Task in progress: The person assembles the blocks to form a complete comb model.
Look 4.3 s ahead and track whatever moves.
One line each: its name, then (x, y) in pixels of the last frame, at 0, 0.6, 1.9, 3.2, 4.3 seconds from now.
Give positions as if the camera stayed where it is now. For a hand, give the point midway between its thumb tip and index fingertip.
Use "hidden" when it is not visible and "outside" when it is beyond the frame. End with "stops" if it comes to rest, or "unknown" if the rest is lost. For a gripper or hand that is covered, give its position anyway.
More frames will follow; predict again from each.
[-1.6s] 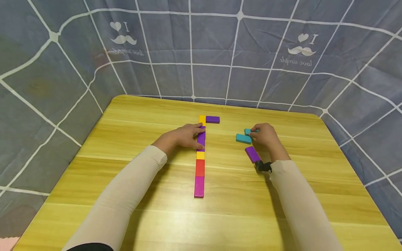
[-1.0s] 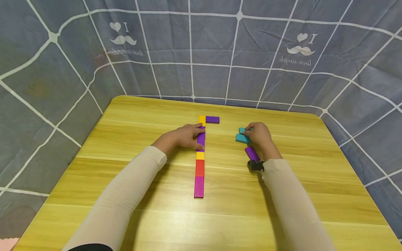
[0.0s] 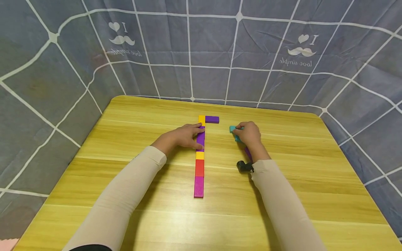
teal rectangular block: (236, 130) (232, 129) (219, 128) (212, 126) (212, 127)
right hand: (233, 130) (229, 129) (216, 128) (210, 126) (209, 126)

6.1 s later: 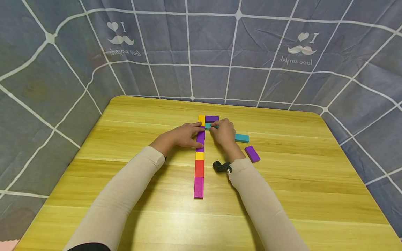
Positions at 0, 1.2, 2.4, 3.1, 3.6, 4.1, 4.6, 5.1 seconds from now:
right hand: (209, 126) (209, 126) (209, 125) (211, 124) (218, 127) (230, 128) (241, 129) (239, 137)

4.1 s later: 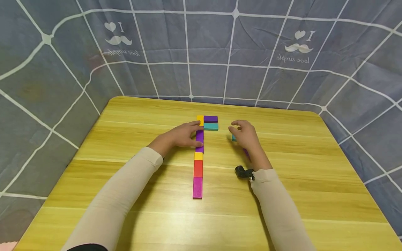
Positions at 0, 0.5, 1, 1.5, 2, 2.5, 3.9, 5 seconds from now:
teal rectangular block: (235, 138) (235, 138) (239, 136) (238, 136) (236, 137) (233, 138) (225, 137) (220, 136)
right hand: (228, 126) (239, 126) (237, 134) (235, 136) (233, 136) (231, 137) (222, 136) (217, 136)

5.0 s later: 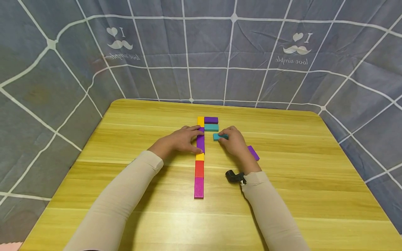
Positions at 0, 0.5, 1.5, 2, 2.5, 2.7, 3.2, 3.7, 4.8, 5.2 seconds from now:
right hand: (217, 137) (214, 137) (211, 139) (210, 138) (210, 137) (210, 136) (210, 136) (210, 136) (226, 132) (241, 136)

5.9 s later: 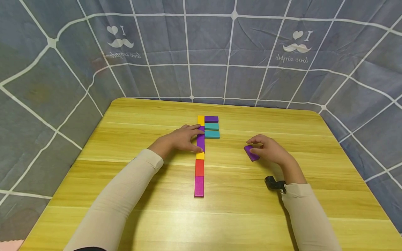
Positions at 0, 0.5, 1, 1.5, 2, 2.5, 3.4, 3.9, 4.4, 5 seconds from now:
purple rectangular block: (252, 153) (252, 152) (251, 152) (249, 150) (244, 148) (242, 147) (238, 147) (236, 146) (233, 146) (231, 146)
right hand: (248, 147) (249, 151) (250, 152) (247, 151) (243, 149) (240, 148) (236, 147) (234, 147) (230, 148) (229, 147)

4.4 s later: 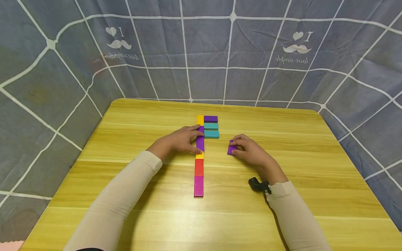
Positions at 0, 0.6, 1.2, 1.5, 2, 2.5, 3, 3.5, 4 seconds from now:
purple rectangular block: (232, 147) (231, 147) (227, 148) (225, 148) (222, 148) (220, 148) (215, 147) (213, 145) (211, 144)
right hand: (229, 149) (228, 149) (226, 148) (224, 148) (221, 149) (220, 148) (216, 146) (214, 144) (213, 143)

